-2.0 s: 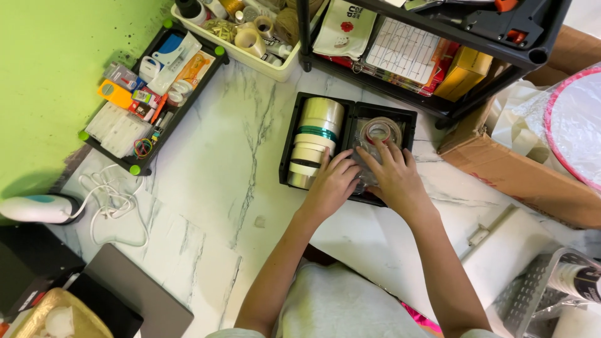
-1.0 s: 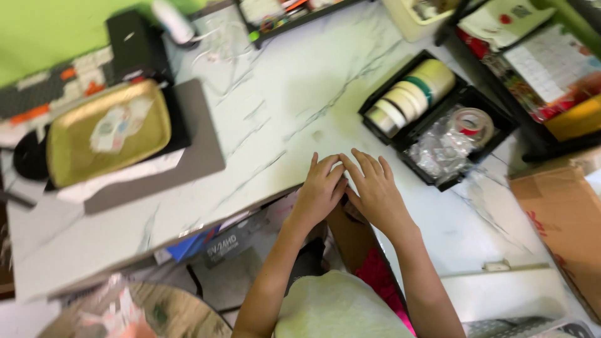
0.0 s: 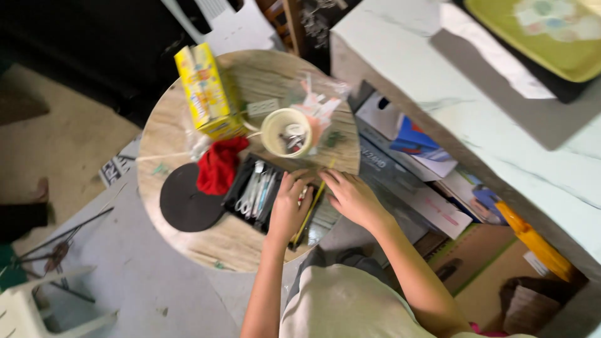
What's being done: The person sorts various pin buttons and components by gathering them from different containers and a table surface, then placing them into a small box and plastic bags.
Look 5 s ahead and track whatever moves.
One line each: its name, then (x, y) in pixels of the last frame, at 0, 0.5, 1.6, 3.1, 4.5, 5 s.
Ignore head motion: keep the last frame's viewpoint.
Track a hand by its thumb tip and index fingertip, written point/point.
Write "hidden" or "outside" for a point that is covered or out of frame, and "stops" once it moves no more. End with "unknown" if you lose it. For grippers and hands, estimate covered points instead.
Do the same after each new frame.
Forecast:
cream perforated plastic basket: (286, 132) (284, 135) (194, 227) outside outside outside
cream perforated plastic basket: hidden hidden (192, 224) outside outside outside
bunch of pin buttons: (293, 138) (293, 138) (183, 234) outside hidden hidden
left hand: (311, 190)/(311, 179) (255, 197)/(253, 188) (225, 246)/(195, 195) outside outside outside
right hand: (331, 199)/(323, 172) (285, 158)/(286, 155) (212, 264)/(212, 257) outside outside outside

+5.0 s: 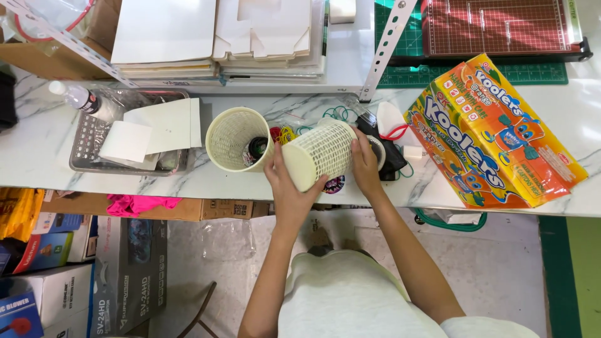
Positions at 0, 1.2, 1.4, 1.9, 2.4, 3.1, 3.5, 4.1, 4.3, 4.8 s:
cream perforated plastic basket: (317, 155) (295, 154) (286, 164) (240, 203) (201, 202) (197, 184) (184, 165) (181, 167) (185, 164) (198, 161)
cream perforated plastic basket: (239, 140) (239, 140) (239, 140) (239, 140) (239, 140) (239, 140) (239, 140) (239, 140) (223, 118) (230, 111)
bunch of pin buttons: hidden (348, 154) (348, 154) (314, 149) (301, 162) (299, 157) (297, 154) (287, 157) (287, 157) (289, 153)
left hand: (325, 177)/(272, 145) (305, 181)/(242, 144) (290, 194)/(227, 159) (199, 238)/(210, 203) (195, 241)/(207, 213) (236, 192)/(211, 184) (226, 180)/(182, 179) (220, 184)/(176, 188) (219, 180)/(174, 186) (244, 200)/(232, 190)
right hand: (354, 141)/(349, 128) (302, 194)/(307, 165) (300, 188)/(298, 168) (298, 172)/(292, 150) (277, 210)/(261, 201) (273, 188)/(264, 181) (270, 188)/(262, 179) (231, 167)/(219, 143) (222, 151)/(215, 138) (304, 151)/(300, 144)

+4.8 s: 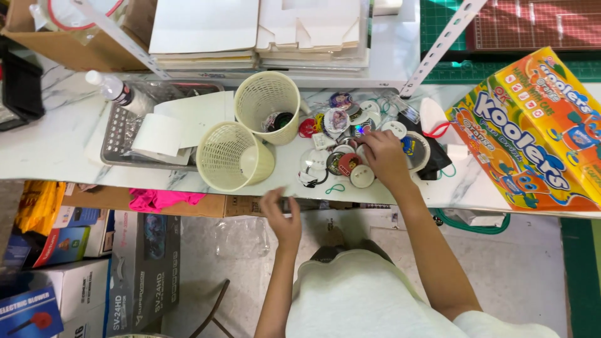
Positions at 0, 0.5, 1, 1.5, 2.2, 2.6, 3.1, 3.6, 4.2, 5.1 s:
orange Koolers box: (529, 133) (529, 133) (529, 133) (529, 133) (529, 133) (525, 138) (564, 127) outside stops
bunch of pin buttons: (351, 150) (370, 146) (385, 143) (382, 138) (375, 140) (375, 140) (375, 140) (382, 138) (376, 138) (390, 131)
round metal button shell: hidden hidden hidden hidden (468, 144) outside hidden hidden hidden hidden
left hand: (294, 199)/(281, 189) (370, 171)/(353, 144) (358, 145)/(353, 137) (404, 163)/(407, 136) (458, 146)/(468, 129) (578, 142)/outside (529, 157)/(553, 145) (389, 123)/(387, 103) (357, 109)/(352, 107) (398, 115)/(398, 104)
right hand: (360, 149)/(357, 141) (375, 140)/(383, 130) (413, 180)/(411, 175) (416, 154)/(423, 133) (481, 150)/(494, 145) outside (590, 150)/outside (413, 132)/(414, 112) (390, 134)/(389, 106) (597, 118)/outside

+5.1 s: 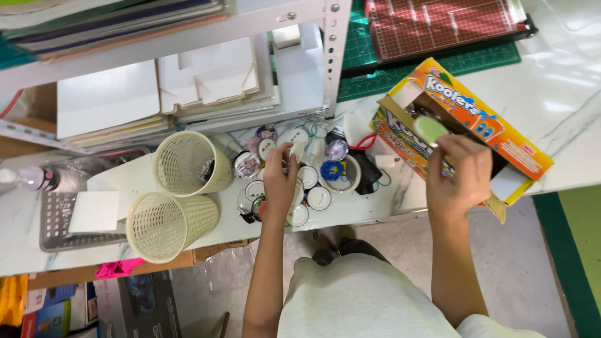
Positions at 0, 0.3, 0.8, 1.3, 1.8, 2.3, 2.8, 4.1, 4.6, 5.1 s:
round metal button shell: hidden hidden hidden hidden (290, 156) (330, 152) (339, 150) (410, 149) (446, 135) (446, 135)
white round pin button backs: (296, 152) (307, 150) (283, 149) (275, 157) (275, 159) (303, 156) (330, 149) (333, 158) (331, 149) (300, 152)
left hand: (293, 156)/(290, 146) (301, 155)/(305, 150) (291, 161)/(288, 149) (282, 162)/(273, 155) (274, 163)/(281, 160) (299, 163)/(303, 156) (341, 167)/(335, 150) (323, 155)/(324, 153) (323, 149)/(322, 148) (302, 189)/(293, 160)
right hand: (441, 143)/(444, 140) (449, 140)/(456, 135) (368, 160)/(366, 150) (306, 156)/(302, 143) (284, 180)/(281, 146) (318, 170)/(317, 142) (348, 171)/(346, 139) (399, 176)/(418, 139) (355, 180)/(354, 165) (312, 184)/(299, 170)

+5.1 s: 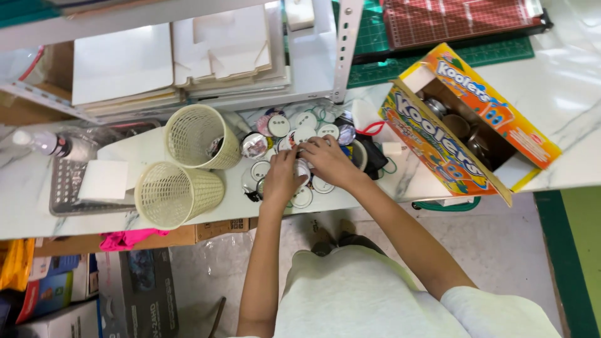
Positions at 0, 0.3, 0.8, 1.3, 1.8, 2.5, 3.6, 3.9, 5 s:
bunch of pin buttons: (293, 156) (288, 158) (287, 160) (285, 160) (266, 173) hidden hidden hidden hidden
left hand: (303, 174)/(296, 144) (293, 175)/(285, 165) (292, 165)/(281, 159) (290, 166)/(286, 152) (255, 244)/(249, 234) outside outside outside outside
right hand: (314, 170)/(302, 155) (312, 165)/(310, 140) (308, 157)/(298, 136) (320, 175)/(311, 158) (262, 246)/(239, 229) outside outside outside outside

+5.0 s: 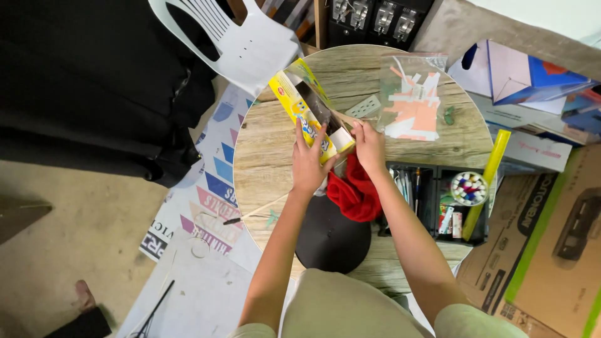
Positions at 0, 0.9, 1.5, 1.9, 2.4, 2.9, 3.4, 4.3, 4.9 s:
yellow Koolers box: (313, 113) (300, 124) (299, 131) (299, 143) (304, 149) (309, 148) (302, 149) (327, 155) (327, 155)
clear plastic bag of metal button parts: hidden (296, 131) (296, 131) (296, 131) (296, 131) (301, 142) (338, 138) (339, 155) (339, 242)
left hand: (335, 157)/(322, 125) (317, 188)/(316, 163) (337, 183)/(326, 166) (336, 187)/(321, 174) (313, 167)/(297, 138) (314, 176)/(288, 124) (311, 165)/(293, 135) (294, 158)/(295, 151) (299, 166)/(318, 176)
right hand: (357, 123)/(357, 125) (334, 145)/(329, 127) (329, 155)/(349, 123) (355, 164)/(345, 130) (369, 160)/(370, 135) (309, 157)/(311, 152) (376, 136)/(360, 129) (366, 159)/(369, 135) (334, 273)/(343, 256)

